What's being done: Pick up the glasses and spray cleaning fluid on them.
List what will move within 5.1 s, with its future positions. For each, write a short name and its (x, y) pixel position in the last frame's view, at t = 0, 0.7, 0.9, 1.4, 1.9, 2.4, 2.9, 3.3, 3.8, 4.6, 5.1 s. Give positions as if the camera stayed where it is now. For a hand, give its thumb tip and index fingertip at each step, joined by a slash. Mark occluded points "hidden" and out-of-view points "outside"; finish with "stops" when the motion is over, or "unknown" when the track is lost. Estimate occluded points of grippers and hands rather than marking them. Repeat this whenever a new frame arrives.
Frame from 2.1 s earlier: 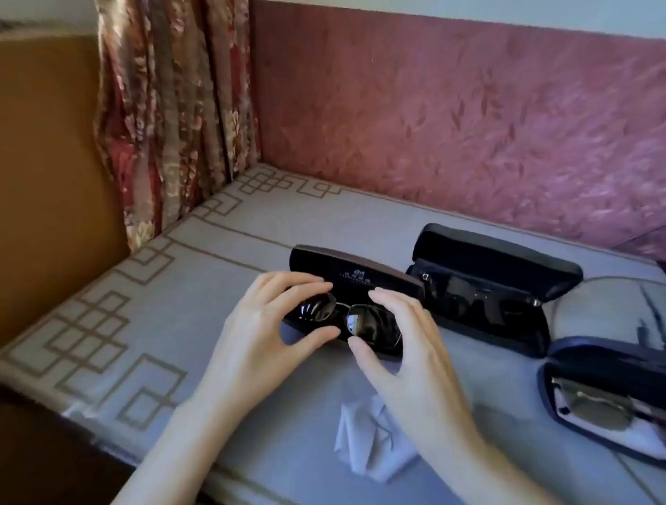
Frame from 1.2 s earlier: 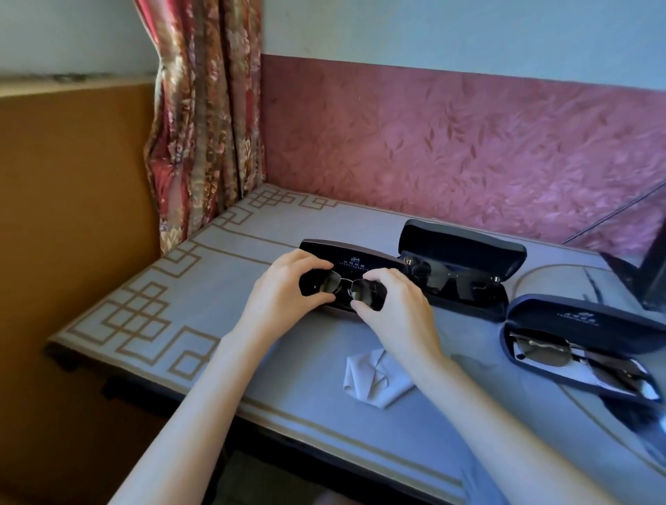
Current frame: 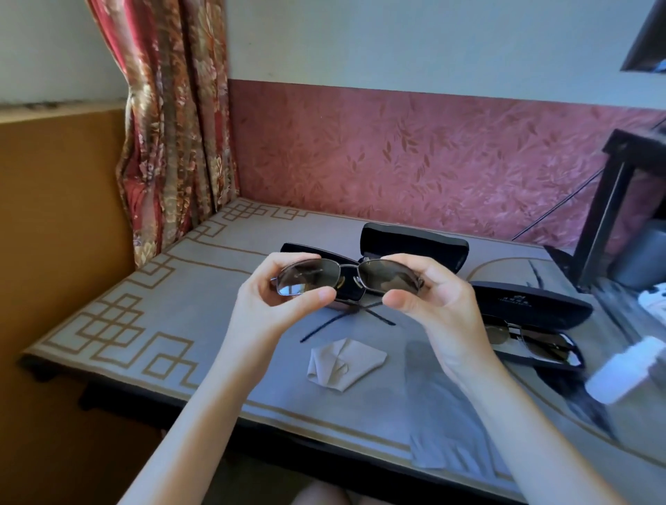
metal-framed sunglasses: (349, 275) (394, 296) (427, 310) (465, 318) (491, 321) (483, 319) (456, 313) (435, 307) (416, 302) (400, 302) (389, 303)
small white spray bottle: (622, 373) (622, 373) (622, 373) (632, 378) (615, 370) (604, 342) (572, 360) (539, 354) (530, 354) (496, 344) (442, 347)
left hand: (331, 295)/(323, 262) (373, 325)/(368, 275) (406, 341)/(401, 289) (448, 356)/(440, 302) (472, 351)/(460, 295) (461, 353)/(451, 297) (435, 345)/(425, 290) (417, 340)/(403, 284) (398, 333)/(385, 281) (383, 333)/(368, 280) (387, 330)/(370, 276)
right hand: (379, 300)/(383, 264) (461, 314)/(467, 260) (593, 339)/(636, 305) (606, 364)/(651, 356) (612, 373)/(618, 353) (624, 333)/(584, 311) (548, 322)/(536, 339) (529, 309)/(492, 279) (488, 331)/(491, 270) (454, 332)/(462, 296) (398, 341)/(394, 295)

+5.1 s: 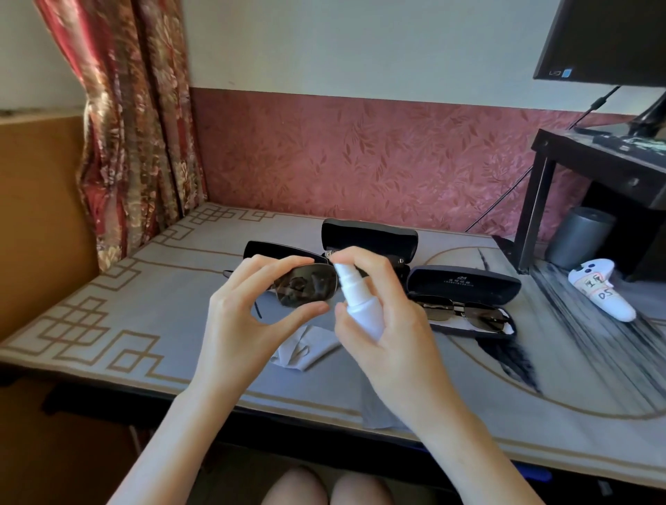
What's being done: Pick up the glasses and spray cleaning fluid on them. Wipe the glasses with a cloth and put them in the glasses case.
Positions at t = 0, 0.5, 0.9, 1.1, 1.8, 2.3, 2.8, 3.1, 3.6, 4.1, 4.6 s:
metal-framed sunglasses: (331, 279) (339, 279) (339, 278) (335, 278) (322, 276) (333, 283) (307, 284) (303, 284) (295, 282) (298, 280) (307, 275)
small white spray bottle: (362, 304) (372, 307) (419, 303) (440, 303) (485, 343) (468, 337) stops
darker gray cleaning cloth: (380, 396) (380, 396) (380, 396) (380, 396) (380, 396) (380, 396) (395, 379) (374, 326) (303, 284) (331, 288) (348, 306)
left hand: (330, 302)/(314, 257) (327, 305)/(314, 261) (322, 305)/(310, 262) (323, 306)/(306, 264) (306, 304)/(293, 258) (317, 312)/(304, 269) (288, 312)/(277, 267) (284, 312)/(274, 269) (276, 305)/(265, 262) (281, 307)/(273, 262) (286, 299)/(279, 256)
right hand: (337, 310)/(325, 266) (348, 312)/(338, 275) (390, 304)/(391, 266) (411, 302)/(411, 265) (464, 340)/(470, 315) (481, 320)/(471, 292) (375, 325)/(377, 328) (382, 275)/(387, 285) (317, 258)/(320, 258) (321, 266)/(308, 234) (310, 262)/(341, 288)

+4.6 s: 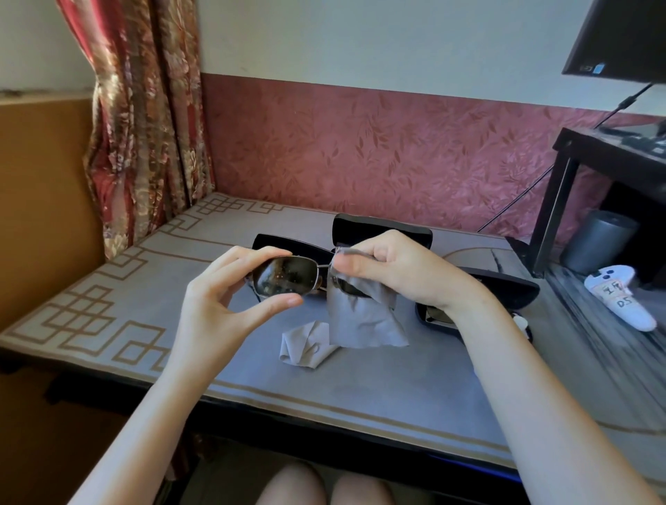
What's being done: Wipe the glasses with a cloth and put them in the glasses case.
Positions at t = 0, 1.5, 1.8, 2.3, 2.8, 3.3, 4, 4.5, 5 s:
metal-framed sunglasses: (323, 274) (328, 275) (333, 277) (335, 280) (331, 277) (337, 277) (330, 272) (340, 275) (338, 275)
darker gray cleaning cloth: (363, 307) (366, 295) (369, 297) (328, 277) (334, 282) (337, 284) (293, 286) (304, 292) (312, 289)
left hand: (300, 297)/(295, 252) (304, 292)/(298, 252) (312, 299)/(308, 255) (318, 297)/(312, 249) (304, 294)/(299, 250) (293, 300)/(291, 249) (294, 242)/(305, 253) (331, 297)/(321, 276) (321, 247)/(305, 270)
right hand: (327, 260)/(356, 287) (371, 296)/(354, 267) (351, 308)/(356, 289) (306, 247)/(298, 273) (362, 306)/(352, 258) (375, 303)/(364, 264) (356, 301)/(359, 257) (361, 303)/(366, 259) (363, 302)/(369, 257)

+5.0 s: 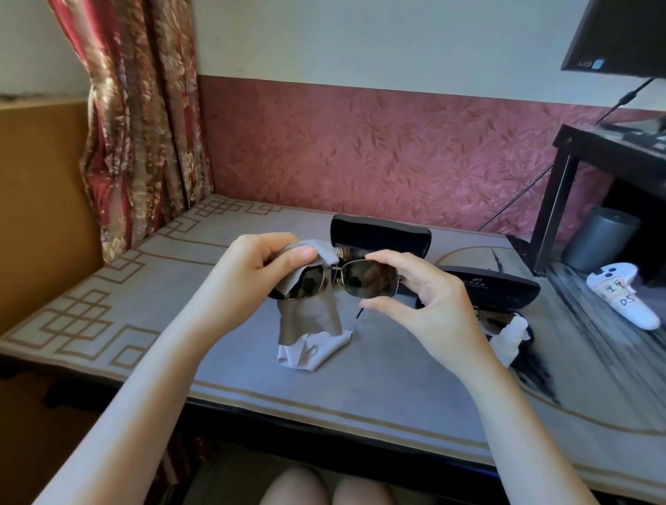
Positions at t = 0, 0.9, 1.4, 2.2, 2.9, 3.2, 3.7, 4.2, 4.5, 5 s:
metal-framed sunglasses: (334, 277) (338, 279) (341, 277) (345, 270) (354, 275) (348, 273) (344, 278) (355, 270) (353, 272) (349, 273)
darker gray cleaning cloth: (307, 292) (313, 292) (315, 287) (297, 286) (308, 291) (292, 290) (316, 291) (275, 237) (243, 282) (241, 343)
left hand: (317, 249)/(301, 272) (328, 251)/(311, 274) (336, 260)/(322, 274) (310, 303)/(316, 264) (341, 283)/(334, 261) (302, 258)/(311, 261) (338, 264)/(327, 274) (274, 218)/(268, 244) (241, 239)/(230, 275) (257, 307)/(246, 306)
right hand: (360, 303)/(365, 258) (365, 305)/(367, 261) (364, 305)/(369, 259) (371, 297)/(376, 254) (377, 307)/(382, 263) (374, 302)/(382, 258) (366, 306)/(371, 258) (381, 300)/(389, 254) (378, 302)/(386, 257) (374, 303)/(381, 258)

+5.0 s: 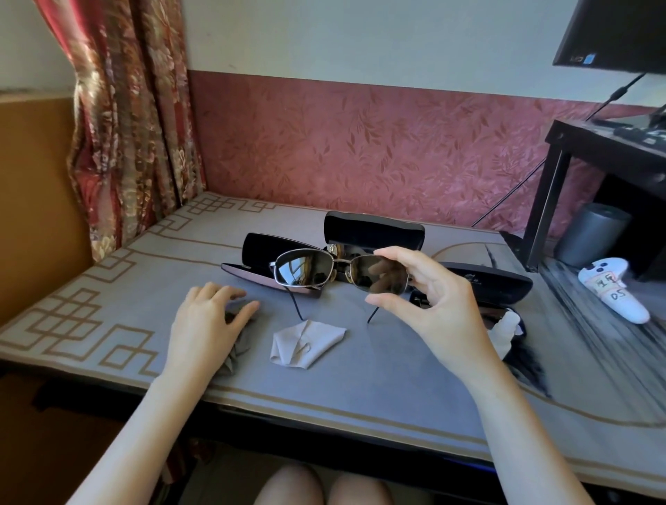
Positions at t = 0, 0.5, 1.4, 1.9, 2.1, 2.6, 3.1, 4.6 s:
metal-framed sunglasses: (341, 270) (319, 270) (294, 266) (294, 269) (298, 271) (303, 273) (312, 278) (327, 280)
darker gray cleaning cloth: (234, 342) (228, 365) stops
pale gray cleaning cloth: (305, 343) (305, 343) (305, 343) (334, 328) (366, 329) (341, 254) (347, 301) (358, 309)
left hand: (250, 305)/(239, 304) (307, 310)/(300, 240) (276, 297)/(276, 244) (275, 301)/(275, 247) (278, 303)/(280, 250) (285, 304)/(284, 251) (290, 308)/(294, 254) (313, 315)/(312, 256)
right hand: (366, 300)/(373, 254) (346, 296)/(350, 252) (336, 332)/(341, 331) (355, 311)/(356, 315) (375, 288)/(372, 288) (320, 262)/(309, 244) (313, 304)/(342, 294) (333, 254)/(338, 299)

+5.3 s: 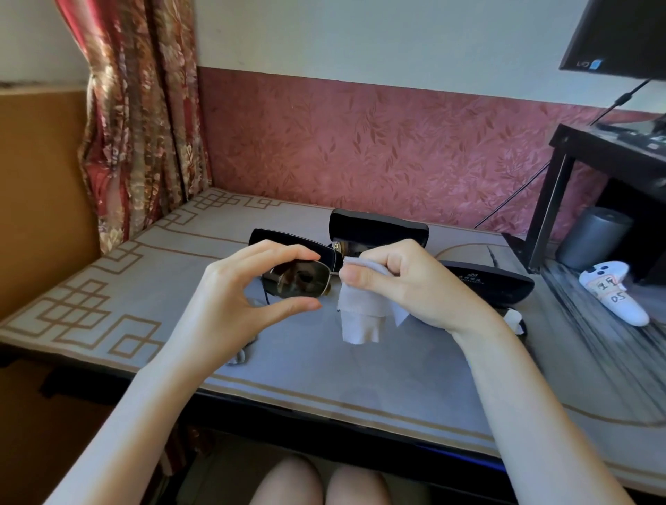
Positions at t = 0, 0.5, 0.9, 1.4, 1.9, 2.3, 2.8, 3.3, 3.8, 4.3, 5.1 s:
pale gray cleaning cloth: (367, 302) (364, 302) (360, 309) (384, 298) (365, 312) (365, 313) (375, 313) (386, 309) (375, 310) (360, 291) (399, 313)
left hand: (322, 308)/(321, 259) (319, 306)/(317, 256) (323, 307)/(323, 259) (315, 302)/(308, 249) (320, 303)/(315, 255) (321, 310)/(314, 255) (326, 304)/(319, 256) (312, 305)/(306, 255) (327, 310)/(320, 260) (324, 305)/(315, 252) (311, 297)/(307, 249)
right hand: (332, 268)/(373, 299) (343, 251)/(366, 287) (332, 282)/(350, 298) (379, 264)/(369, 285) (355, 310)/(360, 288) (347, 308)/(344, 288) (361, 309)/(357, 292) (378, 310)/(361, 277) (359, 309)/(355, 289) (350, 258)/(349, 278) (383, 304)/(369, 271)

